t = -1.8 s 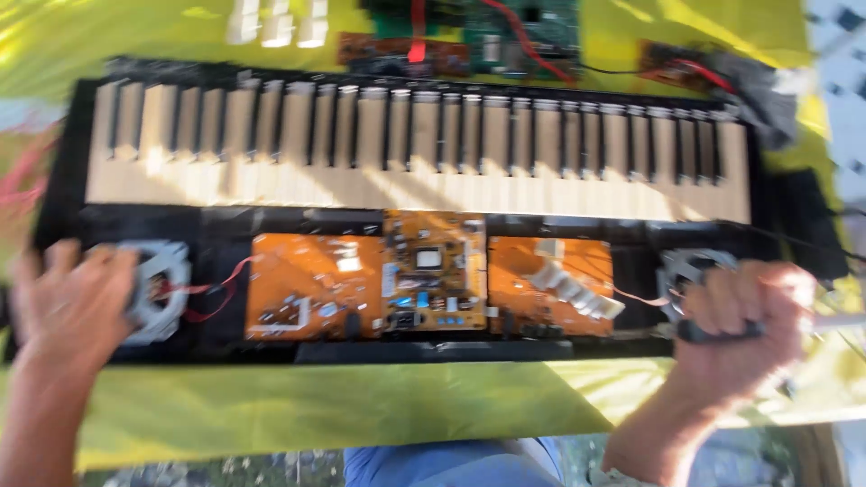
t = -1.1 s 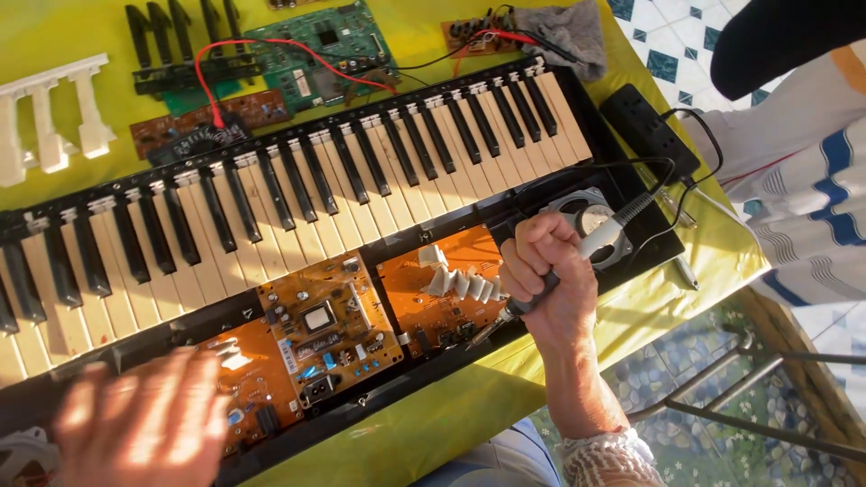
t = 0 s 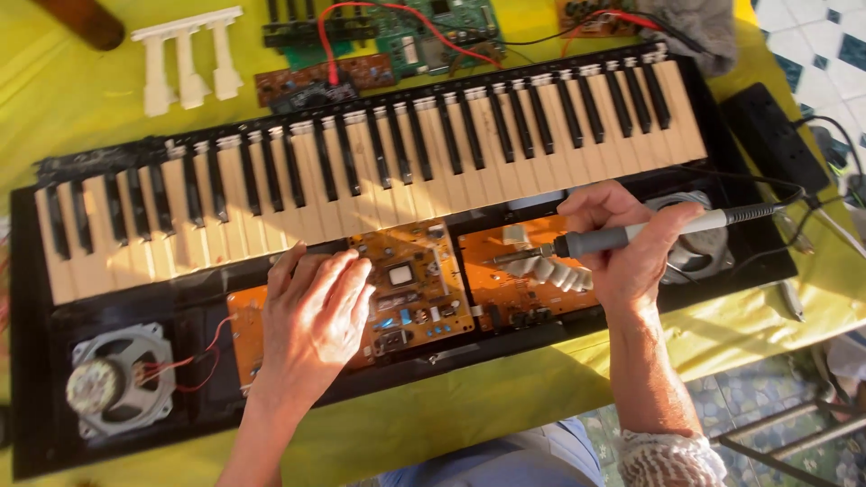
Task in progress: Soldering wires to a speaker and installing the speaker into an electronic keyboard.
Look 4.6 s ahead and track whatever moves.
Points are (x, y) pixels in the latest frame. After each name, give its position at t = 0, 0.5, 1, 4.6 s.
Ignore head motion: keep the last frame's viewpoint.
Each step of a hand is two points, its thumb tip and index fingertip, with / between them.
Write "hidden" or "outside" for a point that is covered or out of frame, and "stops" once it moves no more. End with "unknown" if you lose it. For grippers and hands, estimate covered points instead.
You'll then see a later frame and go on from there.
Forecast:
soldering iron with grey and white handle: (616, 238) (574, 213) (567, 202) (437, 299)
left hand: (362, 281)/(362, 268) (82, 397)/(45, 372) (115, 426)/(66, 353) (435, 308)/(458, 351)
right hand: (692, 214)/(566, 212) (551, 223)/(543, 195) (540, 208)/(535, 192) unknown

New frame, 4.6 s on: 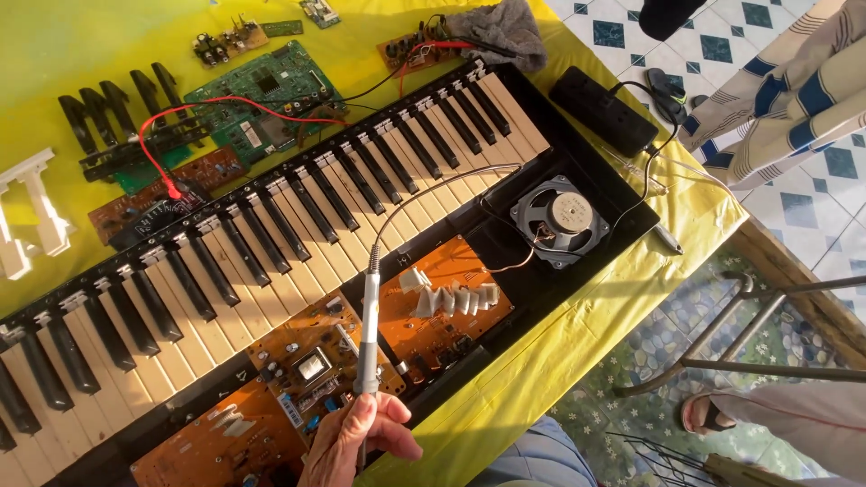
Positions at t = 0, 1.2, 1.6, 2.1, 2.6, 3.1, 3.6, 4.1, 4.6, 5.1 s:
soldering iron with grey and white handle: (367, 379) (376, 376) (425, 343) (712, 220) (442, 261) (464, 240) stops
grey-framed speaker with red wires: outside outside outside outside outside outside outside outside outside (96, 437)
left hand: (366, 393)/(407, 421) (381, 396)/(421, 412) (427, 391)/(439, 397) (241, 442)/(241, 419) outside outside outside outside outside (64, 466)/(109, 423)

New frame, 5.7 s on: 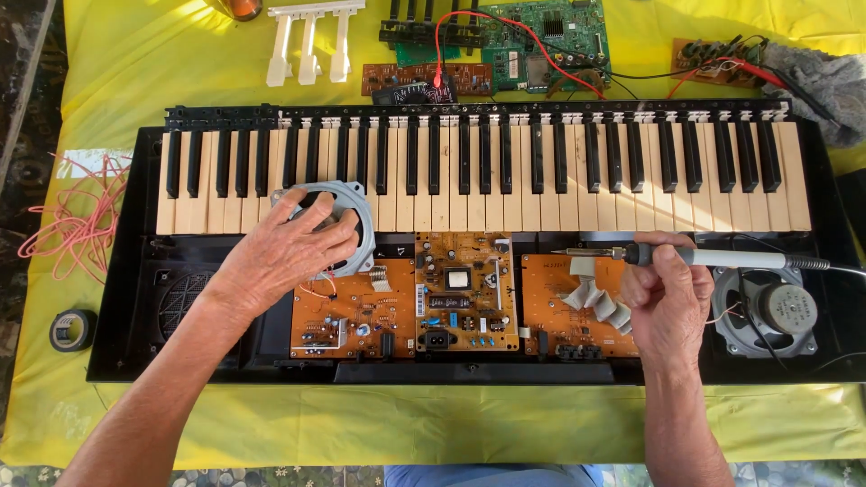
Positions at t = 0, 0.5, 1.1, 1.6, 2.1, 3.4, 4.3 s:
left hand: (302, 226)/(343, 227) (309, 229)/(337, 230) (302, 241)/(341, 230) (312, 248)/(358, 229) (372, 270)/(380, 254) (303, 270)/(289, 258) (304, 270)/(293, 258)

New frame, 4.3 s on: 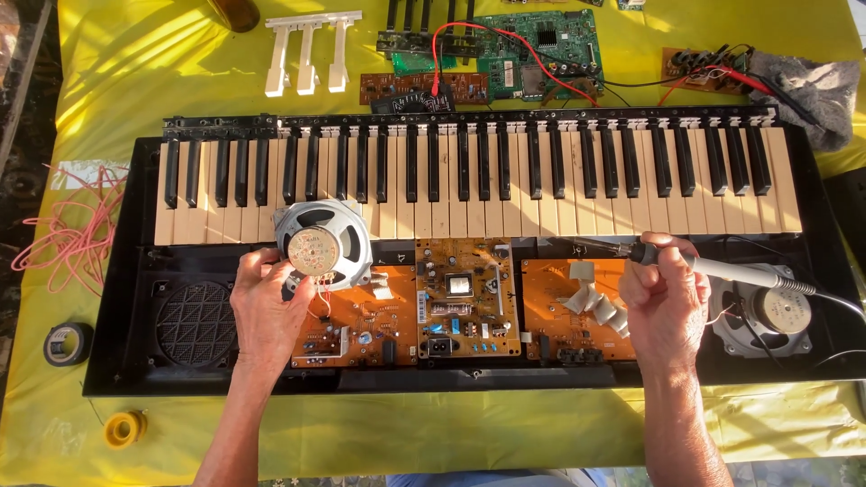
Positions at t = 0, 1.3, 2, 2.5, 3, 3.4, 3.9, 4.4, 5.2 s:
soldering iron with grey and white handle: (685, 261) (681, 258) (662, 255) (654, 251) (643, 238) stops
grey-framed speaker with red wires: (321, 246) (310, 214) (310, 200) (212, 242) (200, 300) (181, 319) (176, 320) (181, 321) (188, 317)
left hand: (308, 279)/(296, 267) (294, 240)/(281, 228) (287, 226)/(274, 207) (207, 279)/(183, 268) (208, 332)/(186, 336) (194, 344)/(185, 352) (187, 343)/(180, 352) (199, 338)/(189, 358) (209, 333)/(195, 350)
right hand: (669, 249)/(646, 241) (664, 252)/(649, 239) (641, 249)/(629, 243) (634, 246)/(619, 241) (627, 242)/(612, 227) (624, 243)/(615, 225) (624, 241)/(613, 220) (627, 240)/(615, 222) (633, 237)/(618, 216)

